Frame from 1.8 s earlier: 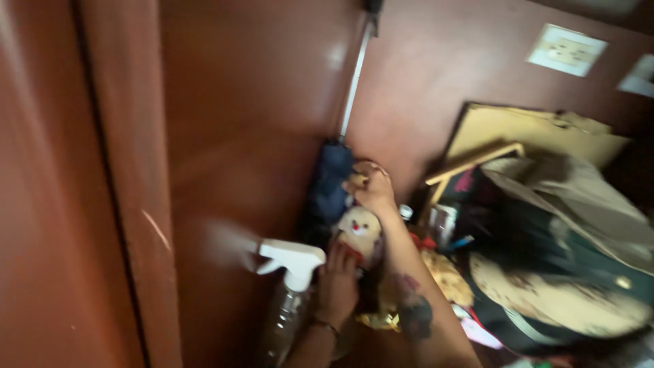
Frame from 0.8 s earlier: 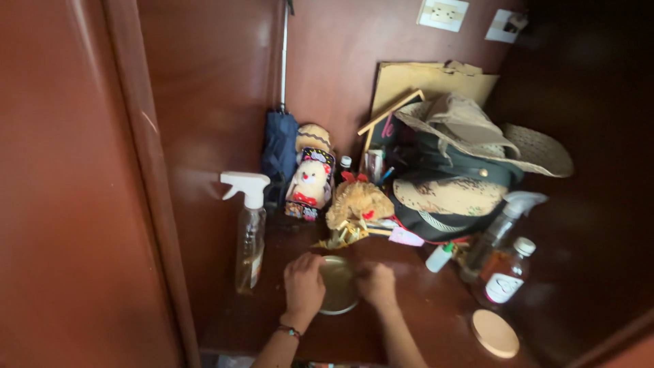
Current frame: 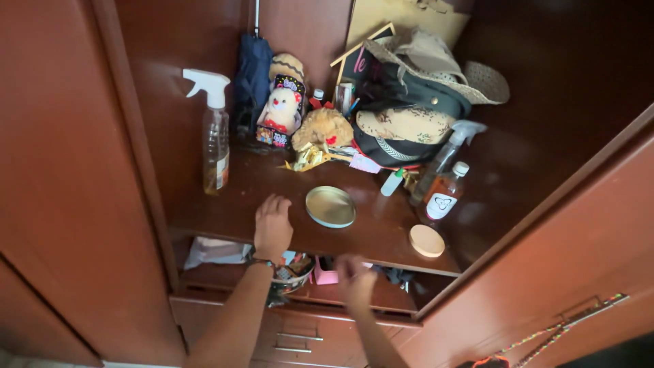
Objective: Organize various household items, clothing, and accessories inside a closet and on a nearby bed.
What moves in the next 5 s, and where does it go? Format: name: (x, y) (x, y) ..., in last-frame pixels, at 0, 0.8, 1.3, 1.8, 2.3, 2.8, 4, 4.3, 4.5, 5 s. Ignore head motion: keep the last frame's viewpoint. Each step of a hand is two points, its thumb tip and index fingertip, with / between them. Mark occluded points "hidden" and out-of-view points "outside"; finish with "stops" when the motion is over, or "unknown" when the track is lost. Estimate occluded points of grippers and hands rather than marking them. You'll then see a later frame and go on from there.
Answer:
light blue round tin lid: (330, 206) (330, 206) (330, 206) (330, 206) (332, 215) (305, 142) (369, 191) (357, 204) (355, 201) (350, 204)
light blue patterned tin: hidden (296, 271) (311, 302) (364, 275) (385, 240) (354, 210) (347, 222) stops
left hand: (285, 217)/(289, 204) (282, 222)/(286, 211) (284, 227)/(291, 213) (293, 227)/(299, 219) (321, 226)/(321, 227) (298, 148)/(294, 144) (353, 173)/(345, 174) (349, 177)/(343, 183) (345, 176)/(339, 178) (339, 175)/(335, 183)
right hand: (341, 262)/(340, 259) (290, 275)/(299, 264) (323, 333)/(332, 320) (373, 314)/(389, 301) (394, 266)/(407, 255) (366, 232)/(375, 219) (385, 187)/(395, 177) (373, 196)/(380, 189) (368, 193)/(373, 186) (362, 189)/(362, 183)

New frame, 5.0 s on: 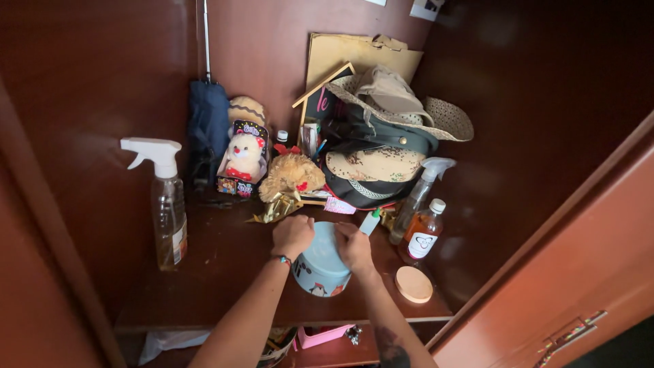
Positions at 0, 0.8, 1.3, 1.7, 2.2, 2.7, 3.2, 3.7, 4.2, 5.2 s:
light blue round tin lid: (326, 247) (325, 251) (324, 246) (326, 251) (324, 254) (309, 247) (264, 224) (219, 203) (214, 199) (212, 213)
light blue patterned tin: (322, 271) (322, 274) (324, 268) (323, 275) (321, 277) (309, 269) (265, 248) (221, 225) (216, 221) (214, 232)
left hand: (311, 219)/(307, 227) (319, 225)/(312, 230) (318, 220)/(314, 222) (323, 224)/(317, 222) (299, 253)/(287, 237) (304, 271)/(275, 235) (247, 235)/(208, 213) (183, 210)/(147, 194) (181, 233)/(139, 207) (204, 300)/(190, 279)
right hand: (336, 232)/(336, 225) (328, 237)/(330, 222) (327, 234)/(329, 222) (327, 237)/(328, 224) (319, 287)/(344, 247) (328, 257)/(337, 241) (284, 230)/(291, 222) (233, 209)/(253, 204) (226, 201)/(241, 204) (252, 295)/(267, 270)

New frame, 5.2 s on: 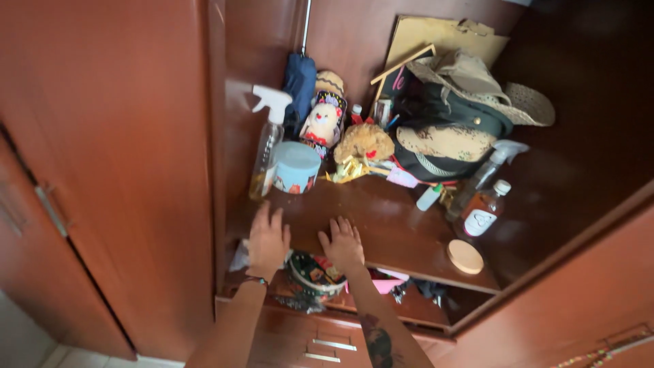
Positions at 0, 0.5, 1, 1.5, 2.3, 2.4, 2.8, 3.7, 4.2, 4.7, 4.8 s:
dark green cookie tin: (317, 273) (317, 273) (318, 281) (321, 283) (333, 305) (337, 313) (385, 348) (364, 252) (355, 219) (357, 211) (357, 213)
left hand: (286, 228)/(278, 209) (304, 304)/(293, 285) (311, 272)/(291, 261) (309, 275)/(288, 266) (311, 303)/(287, 295) (317, 314)/(291, 303) (361, 345)/(332, 324) (343, 241)/(315, 227) (341, 218)/(316, 206) (333, 205)/(319, 195) (331, 203)/(320, 194)
right hand: (320, 236)/(333, 220) (331, 305)/(337, 290) (341, 274)/(345, 272) (337, 278)/(344, 279) (351, 324)/(343, 321) (358, 333)/(349, 328) (406, 366)/(394, 346) (385, 253)/(374, 249) (375, 220)/(377, 229) (382, 213)/(388, 209) (381, 214)/(387, 206)

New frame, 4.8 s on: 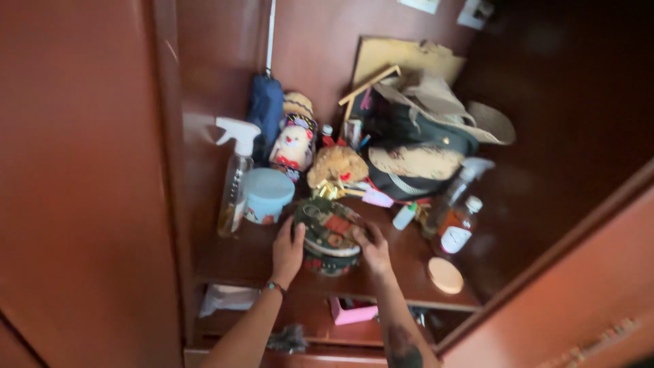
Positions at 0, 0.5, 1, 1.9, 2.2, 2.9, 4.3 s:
light blue round tin lid: (269, 185) (269, 185) (270, 188) (304, 160) (337, 192) (334, 203) (280, 163)
light blue patterned tin: (266, 204) (266, 204) (268, 207) (303, 182) (333, 213) (328, 226) (278, 185)
dark green cookie tin: (329, 235) (328, 233) (333, 237) (333, 237) (333, 237) (331, 250) (276, 208)
left hand: (303, 225)/(291, 215) (296, 231)/(282, 219) (288, 218)/(259, 206) (304, 204)/(277, 176) (333, 233)/(306, 200) (326, 252)/(291, 228) (241, 224)/(214, 205)
right hand: (354, 231)/(360, 222) (344, 240)/(352, 226) (290, 188)/(296, 174) (310, 172)/(326, 159) (341, 202)/(358, 192) (359, 223)/(357, 225) (275, 232)/(310, 196)

